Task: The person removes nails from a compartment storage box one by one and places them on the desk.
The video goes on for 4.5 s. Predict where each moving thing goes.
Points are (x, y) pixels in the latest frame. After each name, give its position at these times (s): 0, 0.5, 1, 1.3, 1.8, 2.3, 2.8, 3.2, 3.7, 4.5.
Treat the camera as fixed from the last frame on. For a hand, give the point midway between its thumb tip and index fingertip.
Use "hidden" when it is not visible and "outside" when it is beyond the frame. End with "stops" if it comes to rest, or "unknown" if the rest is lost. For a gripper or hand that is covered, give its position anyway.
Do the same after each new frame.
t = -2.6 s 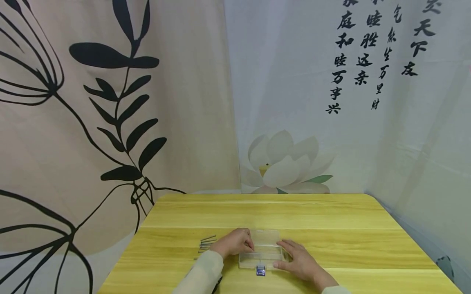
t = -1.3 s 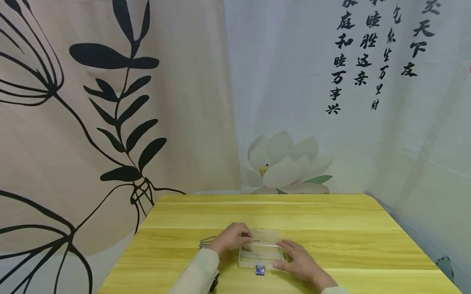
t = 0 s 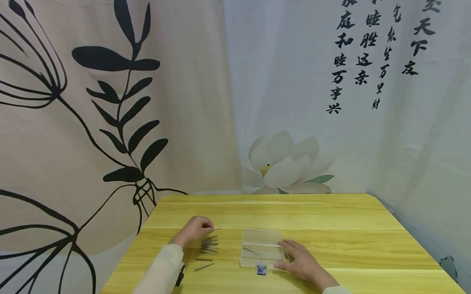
long silver nail: (215, 229) (211, 238) stops
left hand: (210, 230) (205, 236) (205, 238) (205, 238) (203, 236) (213, 231) (233, 234) (242, 241) (245, 247) (246, 249)

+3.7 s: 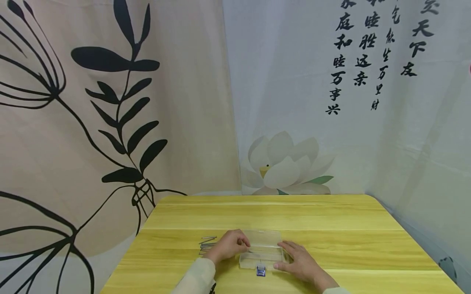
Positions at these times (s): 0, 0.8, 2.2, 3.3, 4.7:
long silver nail: (249, 251) (249, 251) (249, 251) (254, 242) (216, 231)
left hand: (245, 248) (245, 250) (246, 252) (247, 241) (209, 233)

